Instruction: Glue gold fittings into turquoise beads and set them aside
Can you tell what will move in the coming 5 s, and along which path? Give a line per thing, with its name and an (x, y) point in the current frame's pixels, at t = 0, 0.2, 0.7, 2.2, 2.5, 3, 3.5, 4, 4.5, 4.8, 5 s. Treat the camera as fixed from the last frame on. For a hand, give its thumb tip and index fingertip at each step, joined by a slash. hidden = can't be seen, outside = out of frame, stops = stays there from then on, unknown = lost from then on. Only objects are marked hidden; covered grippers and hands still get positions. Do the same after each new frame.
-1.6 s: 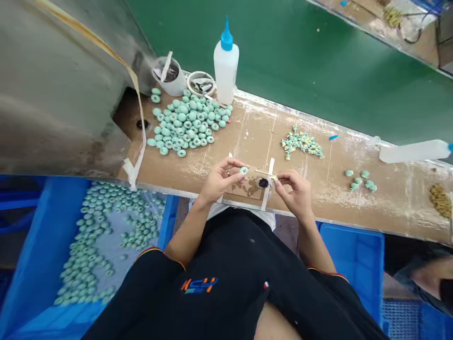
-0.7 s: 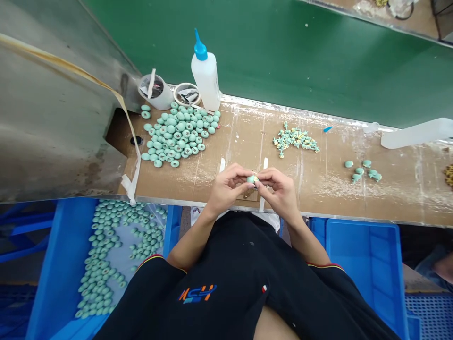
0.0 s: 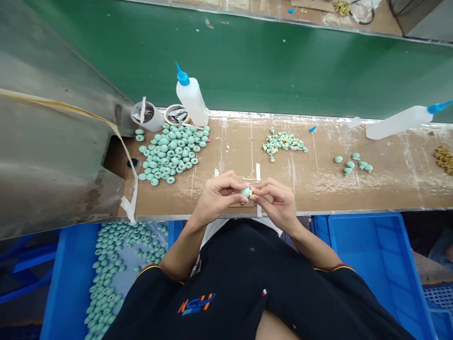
turquoise bead: (246, 192) (250, 192) (259, 187) hidden hidden hidden hidden hidden hidden hidden hidden
small gold and turquoise fitting: (251, 193) (255, 193) (264, 189) hidden hidden hidden hidden hidden hidden hidden hidden
turquoise bead: (154, 181) (154, 181) (154, 181) (158, 197) (186, 208) (201, 186) (216, 173) (227, 183) (238, 186) stops
left hand: (253, 200)/(249, 190) (260, 202)/(251, 196) (266, 194)/(260, 179) (162, 193)/(158, 189) (186, 206)/(184, 200) (206, 186)/(202, 178) (221, 172)/(218, 166) (232, 185)/(226, 178) (242, 188)/(239, 178) stops
right hand: (248, 194)/(249, 199) (252, 194)/(253, 202) (254, 195)/(252, 186) (265, 160)/(260, 152) (264, 156)/(260, 154) (281, 174)/(279, 173) (286, 175)/(283, 173) (286, 172)/(283, 169) stops

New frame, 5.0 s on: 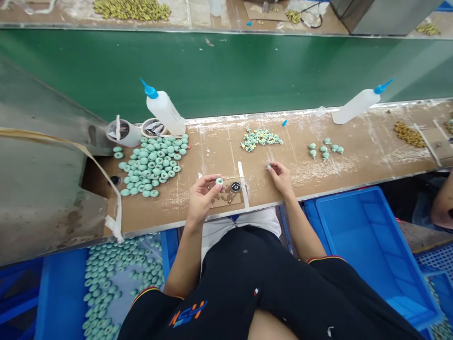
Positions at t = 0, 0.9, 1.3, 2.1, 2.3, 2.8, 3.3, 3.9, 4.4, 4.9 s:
turquoise bead: (219, 181) (204, 186) (205, 189) (206, 192) (208, 191) (203, 196) (210, 192) (225, 191) (227, 195) (228, 202)
small gold and turquoise fitting: (269, 167) (266, 172) (267, 174) (268, 171) (252, 180) (240, 185) (236, 182) (231, 189) (231, 194) (234, 201)
left hand: (224, 183)/(220, 178) (206, 185)/(201, 181) (208, 189)/(205, 186) (210, 195)/(208, 187) (209, 195)/(209, 186) (205, 198)/(205, 190) (212, 194)/(211, 187) (228, 194)/(228, 186) (231, 198)/(230, 190) (235, 207)/(230, 204)
right hand: (267, 166)/(266, 164) (266, 172)/(261, 171) (267, 175)/(264, 175) (267, 171)/(268, 173) (252, 182)/(251, 181) (240, 187)/(238, 189) (235, 183)/(236, 182) (231, 191)/(230, 189) (231, 195)/(229, 197) (231, 203)/(235, 207)

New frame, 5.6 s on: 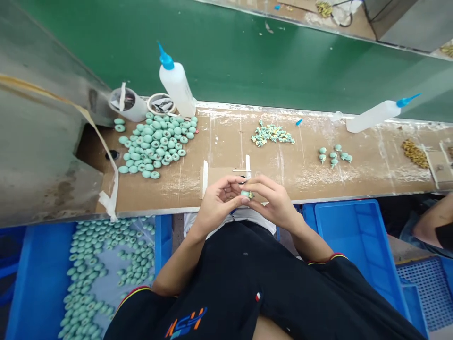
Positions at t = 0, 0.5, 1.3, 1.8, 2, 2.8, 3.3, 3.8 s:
turquoise bead: (245, 195) (316, 157) hidden hidden hidden hidden hidden hidden
turquoise bead: (147, 174) (147, 174) (152, 186) (195, 179) (206, 179) (208, 182) (205, 184) (215, 183)
small gold and turquoise fitting: hidden hidden hidden (266, 144) (268, 150) (248, 179) (245, 179) (245, 177)
left hand: (250, 197)/(246, 182) (153, 180)/(146, 171) (160, 185)/(153, 179) (197, 180)/(195, 174) (207, 180)/(207, 173) (211, 183)/(211, 177) (209, 185)/(209, 179) (219, 185)/(219, 177)
right hand: (243, 199)/(236, 192) (312, 158)/(313, 154) (262, 142)/(266, 146) (266, 146)/(266, 147) (267, 151)/(268, 152) (250, 182)/(247, 183) (247, 182)/(243, 184) (244, 178)/(245, 178)

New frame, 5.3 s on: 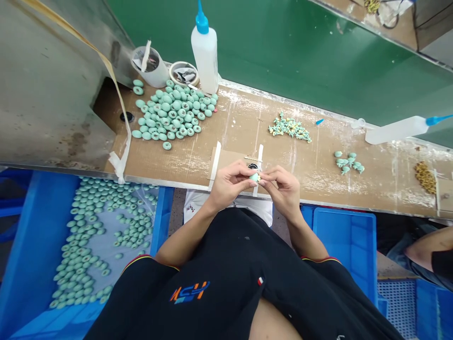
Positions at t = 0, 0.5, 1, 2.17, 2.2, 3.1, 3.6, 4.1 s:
turquoise bead: (254, 178) (255, 182) (253, 183) (299, 165) (305, 164) hidden hidden hidden
small gold and turquoise fitting: (259, 178) (259, 183) (257, 184) (304, 168) (308, 166) hidden hidden hidden
small gold and turquoise fitting: hidden hidden hidden hidden hidden (307, 141) (308, 150) (308, 159)
left hand: (262, 186)/(257, 177) (263, 189)/(257, 184) (260, 192)/(255, 182) (217, 153)/(216, 152) (205, 149)/(204, 147) (165, 151)/(155, 143) (158, 143)/(154, 144) (176, 151)/(166, 149)
right hand: (257, 179)/(257, 183) (255, 183)/(257, 188) (255, 185)/(254, 186) (294, 170)/(297, 164) (301, 167)/(303, 162) (306, 142)/(306, 140) (313, 163)/(309, 162) (307, 161)/(307, 161)

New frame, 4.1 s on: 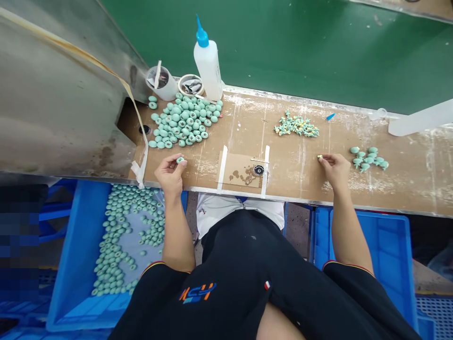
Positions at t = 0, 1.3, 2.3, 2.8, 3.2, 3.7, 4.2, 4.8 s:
turquoise bead: (180, 160) (218, 168) (229, 169) (253, 168) (256, 170) (257, 174) (259, 179) (261, 178)
small gold and turquoise fitting: (320, 157) (271, 171) (264, 165) (265, 164) (264, 169) (262, 174) (264, 179) (265, 179)
left hand: (186, 157)/(178, 156) (220, 172)/(220, 163) (233, 174)/(231, 166) (257, 174)/(257, 164) (261, 176)/(261, 165) (262, 180)/(263, 169) (266, 187)/(262, 180) (266, 184)/(264, 177)
right hand: (319, 159)/(319, 159) (272, 172)/(269, 172) (264, 167)/(262, 168) (265, 166)/(265, 163) (264, 172)/(262, 168) (261, 177)/(260, 177) (260, 182)/(262, 186) (263, 182)/(262, 180)

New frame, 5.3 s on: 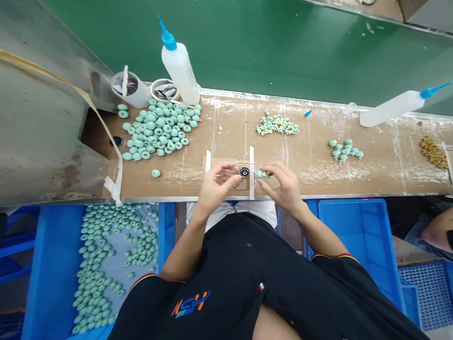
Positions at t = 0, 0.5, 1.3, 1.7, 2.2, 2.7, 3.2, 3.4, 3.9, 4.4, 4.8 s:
turquoise bead: (260, 174) (330, 151) hidden hidden hidden hidden hidden hidden hidden hidden hidden
turquoise bead: (156, 173) (156, 173) (193, 170) (196, 169) (203, 171) (210, 172) (213, 174) (212, 174) (212, 175) (229, 173) (247, 176)
small gold and turquoise fitting: hidden hidden (290, 139) (292, 149) (291, 149) (290, 150) (268, 162) (253, 172) (248, 172) (252, 166) (255, 173)
left hand: (239, 175)/(234, 167) (163, 172)/(155, 169) (199, 172)/(193, 165) (203, 170)/(199, 163) (201, 168)/(200, 164) (215, 174)/(208, 165) (218, 178)/(215, 169) (217, 177)/(213, 170) (217, 177)/(214, 171) (234, 176)/(233, 168) (253, 180)/(253, 170)
right hand: (261, 175)/(258, 168) (324, 153)/(327, 147) (291, 140)/(289, 141) (293, 153)/(293, 154) (294, 145)/(292, 149) (288, 151)/(289, 150) (268, 164)/(268, 164) (253, 174)/(251, 174) (247, 174)/(245, 176) (251, 168)/(251, 166) (255, 176)/(254, 172)

